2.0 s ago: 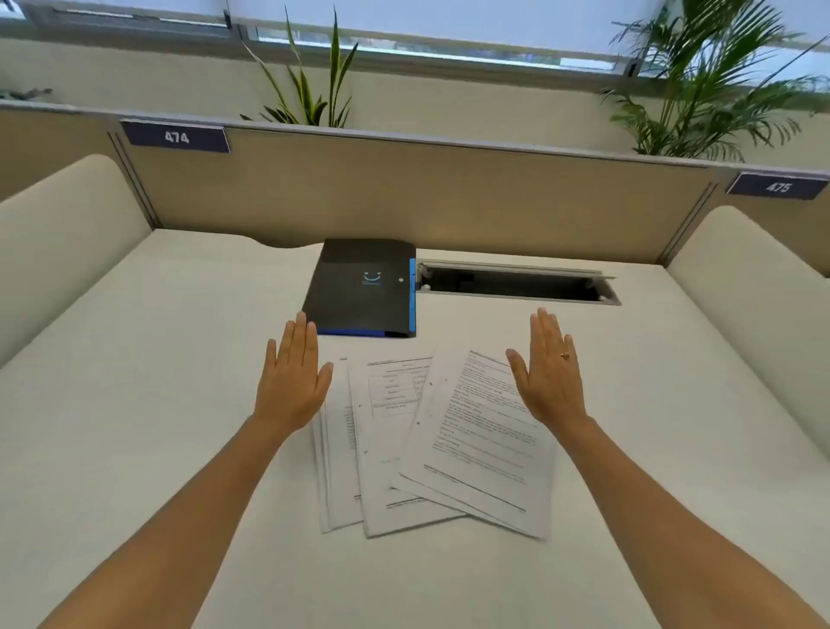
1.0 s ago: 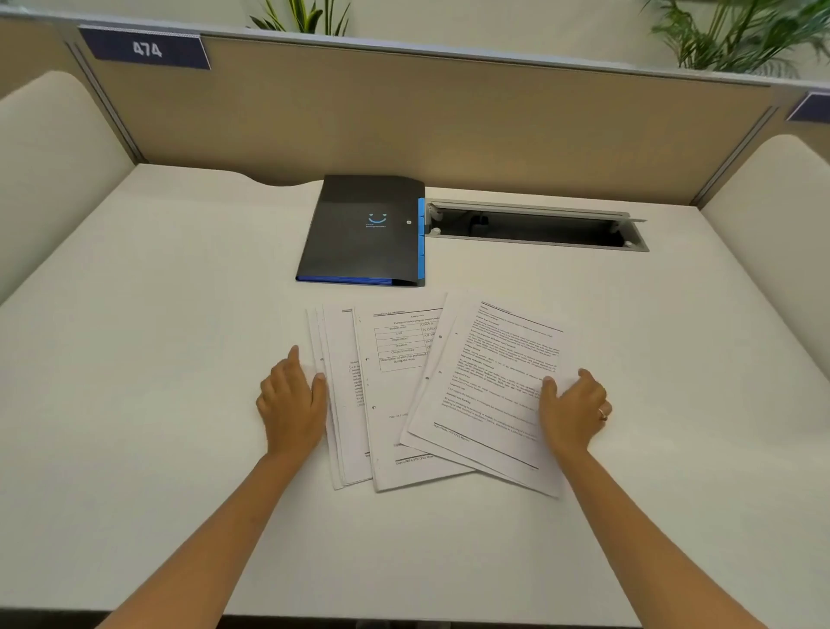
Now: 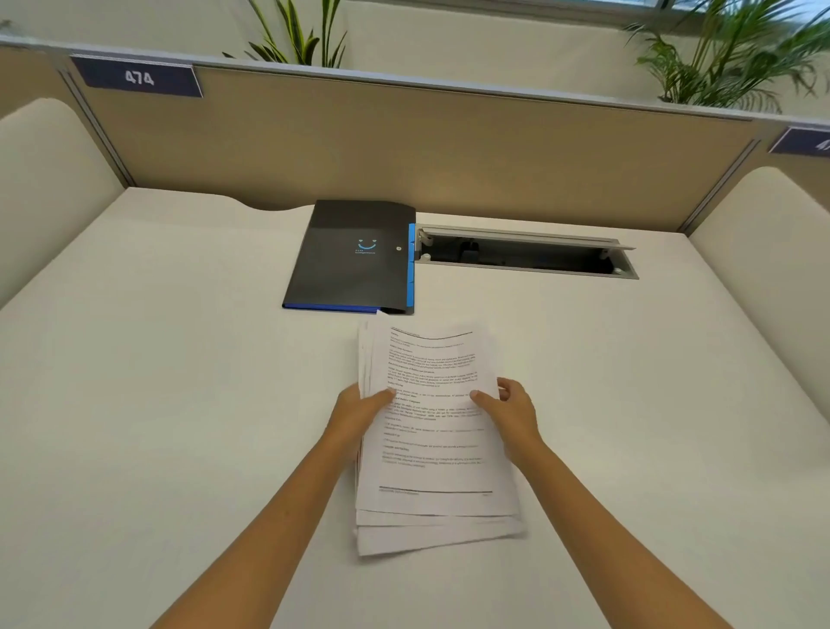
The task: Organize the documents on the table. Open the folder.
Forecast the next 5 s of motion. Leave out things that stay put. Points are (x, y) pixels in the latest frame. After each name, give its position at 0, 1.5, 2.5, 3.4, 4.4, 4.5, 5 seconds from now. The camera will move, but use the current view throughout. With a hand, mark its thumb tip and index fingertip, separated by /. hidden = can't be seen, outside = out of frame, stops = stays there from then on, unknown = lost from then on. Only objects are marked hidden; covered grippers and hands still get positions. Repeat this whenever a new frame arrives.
stack of printed white documents: (433, 428) (446, 330) (421, 331) (463, 323) (503, 337) (504, 345) (512, 375)
black expanding folder with blue dividers: (354, 255) (354, 255) (354, 255) (354, 255) (342, 295) (341, 305) (343, 339)
left hand: (393, 389)/(386, 383) (415, 265)/(418, 244) (389, 327)/(388, 326) (378, 276)/(373, 264) (388, 308)/(378, 295) (383, 328)/(377, 307) (384, 379)/(381, 335)
right hand: (473, 392)/(492, 381) (494, 286)/(495, 280) (443, 340)/(452, 328) (502, 320)/(501, 321) (532, 337)/(533, 342) (535, 346)/(536, 349) (541, 379)/(545, 381)

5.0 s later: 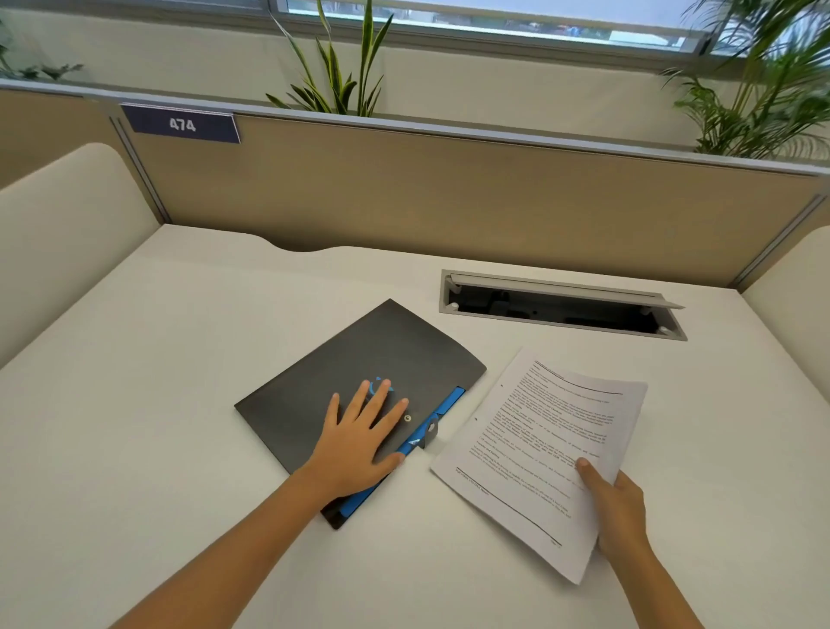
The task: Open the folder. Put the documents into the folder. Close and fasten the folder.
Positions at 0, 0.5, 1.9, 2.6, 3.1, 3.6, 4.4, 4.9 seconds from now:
stack of printed white documents: (547, 451) (545, 455) (534, 375) (448, 367) (433, 415) (449, 397) hidden hidden
black expanding folder with blue dividers: (362, 399) (361, 379) (357, 360) (382, 407) (418, 432) (416, 428) (434, 418) (440, 421)
left hand: (404, 450)/(403, 398) (355, 368)/(367, 370) (353, 296)/(364, 298) (404, 332)/(412, 320) (433, 355)/(442, 345) (440, 351)/(440, 335) (448, 422)/(446, 395) (426, 434)/(427, 401)
right hand: (581, 460)/(584, 460) (581, 460)/(582, 460) (588, 345)/(587, 353) (493, 340)/(487, 339) (451, 380)/(448, 386) (470, 372)/(497, 346) (514, 387)/(506, 403) (505, 425)/(503, 400)

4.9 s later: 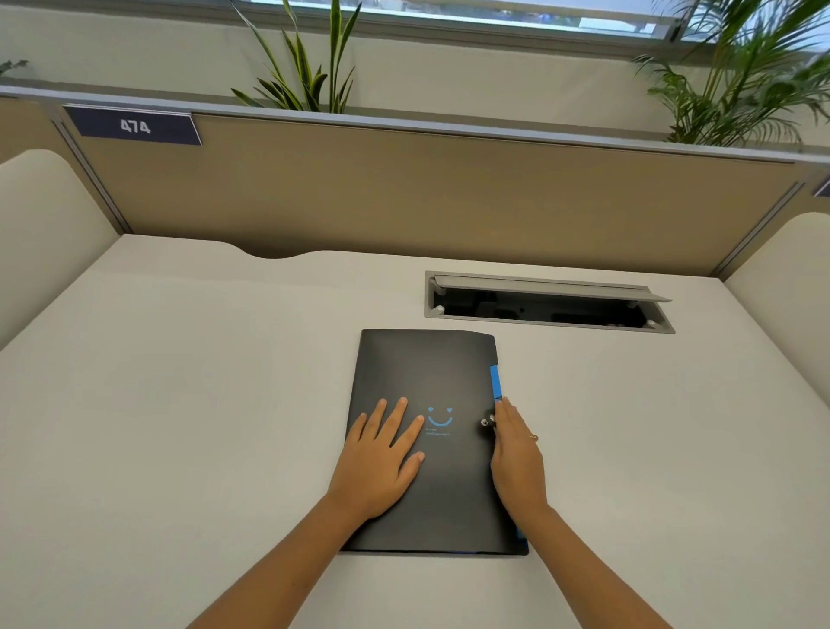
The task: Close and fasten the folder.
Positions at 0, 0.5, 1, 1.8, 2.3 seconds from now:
black expanding folder with blue dividers: (432, 434) (432, 434) (430, 435) (377, 414) (353, 312)
left hand: (418, 450)/(417, 415) (417, 451)/(415, 416) (410, 450)/(408, 419) (314, 401)/(291, 369) (299, 302)/(284, 282)
right hand: (499, 435)/(496, 408) (507, 459)/(491, 419) (505, 455)/(487, 415) (447, 408)/(458, 381) (414, 308)/(424, 289)

